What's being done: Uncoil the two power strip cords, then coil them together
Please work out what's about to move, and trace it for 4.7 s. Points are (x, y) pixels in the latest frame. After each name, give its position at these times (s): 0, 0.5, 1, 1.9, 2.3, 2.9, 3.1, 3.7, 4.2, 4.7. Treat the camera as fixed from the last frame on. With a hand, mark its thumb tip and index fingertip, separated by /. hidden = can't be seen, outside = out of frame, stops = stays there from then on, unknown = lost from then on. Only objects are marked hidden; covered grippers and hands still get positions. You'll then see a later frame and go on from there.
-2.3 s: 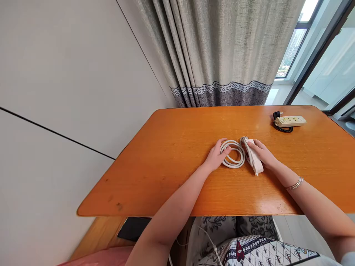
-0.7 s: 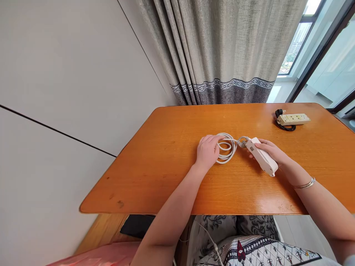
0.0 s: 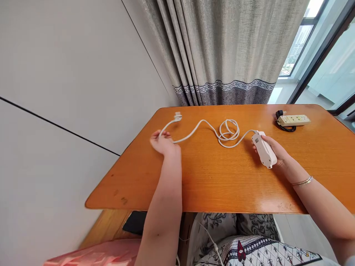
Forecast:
white power strip with white cord: (265, 150) (261, 153) (256, 164) (330, 143) (341, 144) (340, 146) (339, 146) (339, 146) (337, 147) (335, 147)
left hand: (164, 131)/(160, 132) (195, 132)/(187, 125) (227, 147)/(230, 136) (141, 137)/(147, 136) (147, 135)/(148, 133) (158, 139)/(142, 134) (168, 134)/(157, 131) (207, 136)/(207, 135) (198, 131)/(199, 127) (228, 147)/(229, 137)
right hand: (259, 135)/(253, 139) (255, 142)/(252, 141) (248, 163)/(237, 150) (310, 139)/(311, 136) (322, 141)/(319, 136) (319, 140)/(319, 137) (299, 133)/(303, 129) (248, 152)/(242, 144) (244, 159)/(239, 159) (246, 155)/(242, 153)

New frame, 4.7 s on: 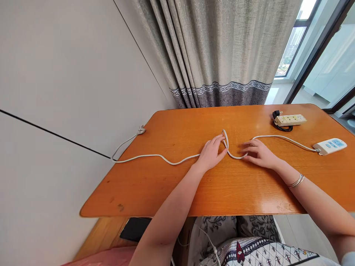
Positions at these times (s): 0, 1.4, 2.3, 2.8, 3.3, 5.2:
white power strip with white cord: (330, 146) (333, 147) (333, 147) (333, 147) (333, 147) (341, 150)
cream power strip with black cord: (291, 120) (239, 108) (302, 117) (308, 129) (327, 135) (345, 141)
left hand: (226, 149)/(226, 139) (209, 135)/(212, 132) (199, 132)/(189, 119) (176, 124)/(174, 117) (148, 125)/(158, 122) (261, 136)/(236, 98)
right hand: (244, 156)/(240, 154) (234, 121)/(240, 99) (292, 121)/(306, 107) (300, 131)/(299, 125) (304, 128)/(308, 133) (254, 110)/(252, 111)

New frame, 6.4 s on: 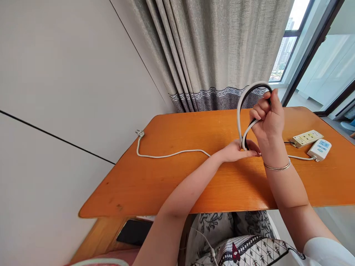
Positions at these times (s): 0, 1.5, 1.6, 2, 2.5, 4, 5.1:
white power strip with white cord: (320, 150) (261, 156) (254, 157) (248, 157) (246, 156) (244, 157) (252, 163)
cream power strip with black cord: (307, 138) (249, 146) (239, 147) (233, 146) (228, 148) (225, 148) (231, 152)
left hand: (259, 156)/(257, 154) (212, 126)/(205, 134) (199, 115)/(197, 129) (178, 93)/(186, 115) (178, 94)/(188, 106) (180, 97)/(186, 105) (235, 160)/(230, 136)

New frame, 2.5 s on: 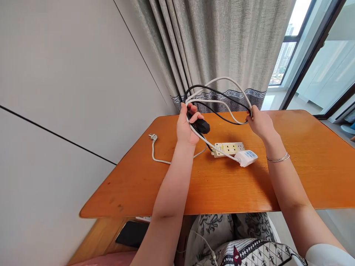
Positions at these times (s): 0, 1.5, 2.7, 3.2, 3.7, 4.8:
white power strip with white cord: (246, 157) (244, 158) (253, 164) (256, 162) (253, 159) (244, 154)
cream power strip with black cord: (229, 149) (226, 149) (232, 153) (235, 153) (236, 150) (231, 143)
left hand: (182, 97)/(191, 109) (184, 100)/(190, 107) (236, 161)/(231, 138) (237, 147)/(233, 138) (226, 135)/(231, 132) (211, 114)/(219, 117)
right hand: (248, 117)/(247, 114) (243, 118)/(236, 112) (226, 118)/(230, 113) (231, 114)/(223, 106) unknown

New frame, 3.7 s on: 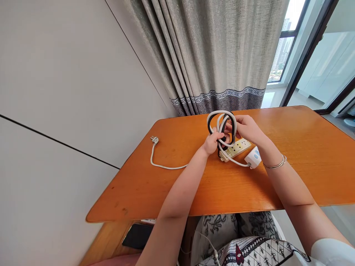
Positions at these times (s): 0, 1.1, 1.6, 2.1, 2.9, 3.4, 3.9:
white power strip with white cord: (254, 157) (244, 153) (263, 146) (265, 146) stops
cream power strip with black cord: (235, 149) (230, 143) (250, 139) (248, 145) (251, 145) (250, 146) (247, 146)
left hand: (225, 135)/(230, 132) (209, 114)/(217, 117) unknown

